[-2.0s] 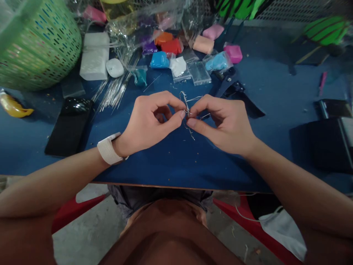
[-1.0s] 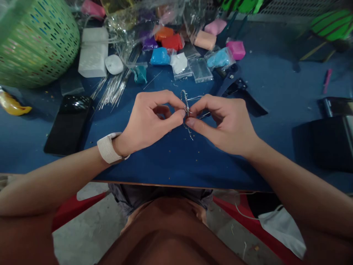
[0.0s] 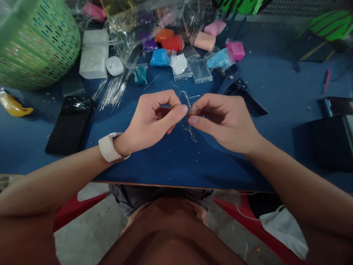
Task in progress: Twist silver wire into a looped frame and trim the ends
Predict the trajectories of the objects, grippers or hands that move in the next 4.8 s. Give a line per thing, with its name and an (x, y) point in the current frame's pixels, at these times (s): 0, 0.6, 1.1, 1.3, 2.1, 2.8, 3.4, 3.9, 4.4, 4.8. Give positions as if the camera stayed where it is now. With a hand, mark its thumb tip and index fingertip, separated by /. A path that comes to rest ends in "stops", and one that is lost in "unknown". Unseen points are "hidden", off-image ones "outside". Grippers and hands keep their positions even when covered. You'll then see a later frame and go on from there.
left hand: (203, 108)/(175, 123) (191, 102)/(195, 99) (194, 104)/(191, 104) (196, 104)/(190, 107) (198, 109)/(181, 117) (188, 114)/(185, 116) (187, 112)/(189, 114) (186, 114)/(191, 115) (185, 110)/(185, 119) (183, 112)/(184, 123)
right hand: (180, 126)/(192, 122) (182, 122)/(194, 119) (182, 121)/(194, 119) (183, 122)/(195, 119) (183, 123)/(192, 120) (182, 127)/(189, 121) (185, 125)/(192, 119) (183, 127)/(190, 120) (187, 121)/(191, 120) (191, 116)/(191, 122)

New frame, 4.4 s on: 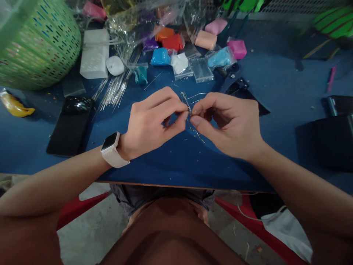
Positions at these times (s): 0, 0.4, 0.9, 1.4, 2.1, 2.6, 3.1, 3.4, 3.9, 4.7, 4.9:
left hand: (186, 110)/(186, 119) (184, 112)/(185, 122) (186, 112)/(185, 122) (185, 111)/(185, 118) (185, 111)/(184, 119) (184, 111)/(183, 119) (184, 114)/(183, 126) (187, 113)/(185, 125) (189, 115)/(187, 127) (191, 121)/(182, 134) (190, 127)/(181, 138)
right hand: (188, 121)/(192, 120) (192, 116)/(192, 122) (195, 113)/(193, 121) (183, 124)/(191, 121) (196, 116)/(191, 122) (193, 117)/(193, 121) (183, 126)/(195, 123) (185, 129)/(195, 123) (193, 129)/(196, 125) (194, 124)/(195, 125) (196, 124)/(195, 125)

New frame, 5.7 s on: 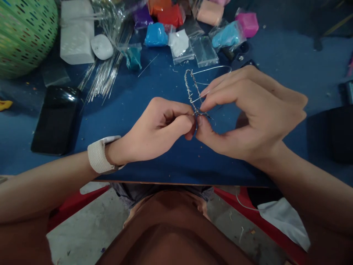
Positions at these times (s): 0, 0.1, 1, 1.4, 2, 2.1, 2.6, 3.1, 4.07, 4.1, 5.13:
left hand: (187, 121)/(184, 141) (187, 121)/(185, 141) (190, 124)/(176, 138) (186, 123)/(183, 139) (186, 119)/(178, 134) (185, 118)/(178, 133) (184, 115)/(172, 131) (186, 119)/(178, 136) (186, 101)/(176, 130) (186, 101)/(177, 130) (195, 99)/(198, 110)
right hand: (203, 110)/(198, 115) (203, 110)/(199, 116) (203, 111)/(202, 121) (198, 112)/(197, 127) (197, 112)/(195, 123) (197, 110)/(194, 123) (199, 112)/(191, 120) (201, 112)/(198, 120) (188, 114)/(200, 98) stops

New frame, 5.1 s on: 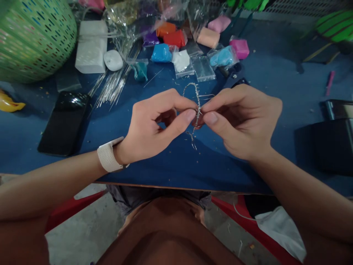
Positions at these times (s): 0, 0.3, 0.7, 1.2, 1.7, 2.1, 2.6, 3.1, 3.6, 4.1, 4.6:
silver wire looped frame: (198, 113) (197, 110) (200, 109) (193, 109) (182, 96) (184, 89) (196, 58) (180, 18) (185, 33) (177, 86) (179, 86)
dark blue cutters: (236, 78) (236, 78) (236, 78) (236, 78) (228, 84) (226, 85) (233, 79) (215, 101) (241, 85) (264, 84) (288, 77)
left hand: (196, 111)/(198, 120) (194, 109)/(199, 120) (184, 103)/(192, 107) (185, 93)/(183, 104) (171, 83)/(171, 96) (172, 84)/(170, 96) (176, 80)/(174, 91) (161, 65)/(162, 70) (165, 70)/(167, 79) (165, 103)/(161, 104) (170, 100)/(171, 97)
right hand: (191, 124)/(200, 111) (191, 124)/(199, 110) (204, 103)/(201, 102) (206, 90)/(203, 95) unknown

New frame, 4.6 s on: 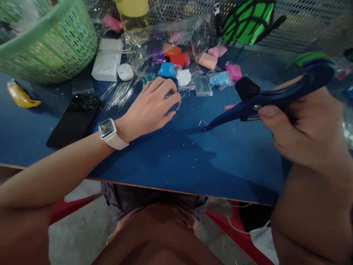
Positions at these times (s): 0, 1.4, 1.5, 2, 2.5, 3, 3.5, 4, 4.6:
silver wire looped frame: (181, 98) (201, 94) (201, 94) (201, 99) (201, 103) (200, 101) (200, 101) (195, 101) (200, 96)
dark blue cutters: (265, 102) (219, 120) (219, 120) (214, 126) (215, 126) (218, 126) (218, 127) (220, 129) (219, 123)
left hand: (173, 109)/(173, 107) (188, 107)/(185, 112) (189, 107)/(185, 113) (187, 115)/(185, 116) (189, 119)/(186, 120) (186, 115)/(187, 117) (186, 114)/(188, 117) (184, 123)/(190, 116) (177, 107)/(170, 110)
right hand: (258, 108)/(254, 86) (216, 137)/(219, 122) (216, 137)/(220, 122) (209, 144)/(218, 123) (210, 143)/(223, 115) (214, 142)/(231, 122) (215, 143)/(236, 133) (217, 141)/(241, 135) (214, 141)/(239, 129)

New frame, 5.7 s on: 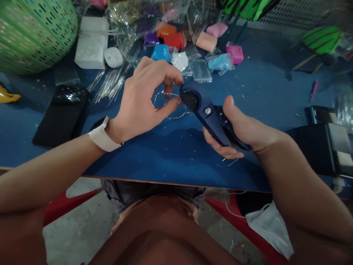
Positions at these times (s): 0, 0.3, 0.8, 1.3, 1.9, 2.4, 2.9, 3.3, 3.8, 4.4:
dark blue cutters: (211, 118) (209, 118) (207, 120) (203, 119) (201, 117) (200, 117) (199, 117) (198, 118) (208, 112) (205, 112)
left hand: (175, 92)/(177, 93) (177, 92)/(171, 101) (177, 97)/(165, 105) (174, 93)/(164, 100) (175, 90)/(164, 101) (178, 88)/(164, 100) (180, 91)/(163, 99) (174, 95)/(167, 99) (183, 81)/(176, 83) (183, 79)/(182, 98)
right hand: (220, 99)/(215, 147) (218, 98)/(215, 148) (215, 95)/(214, 152) (209, 96)/(209, 150) (212, 94)/(202, 149) (214, 93)/(202, 149) unknown

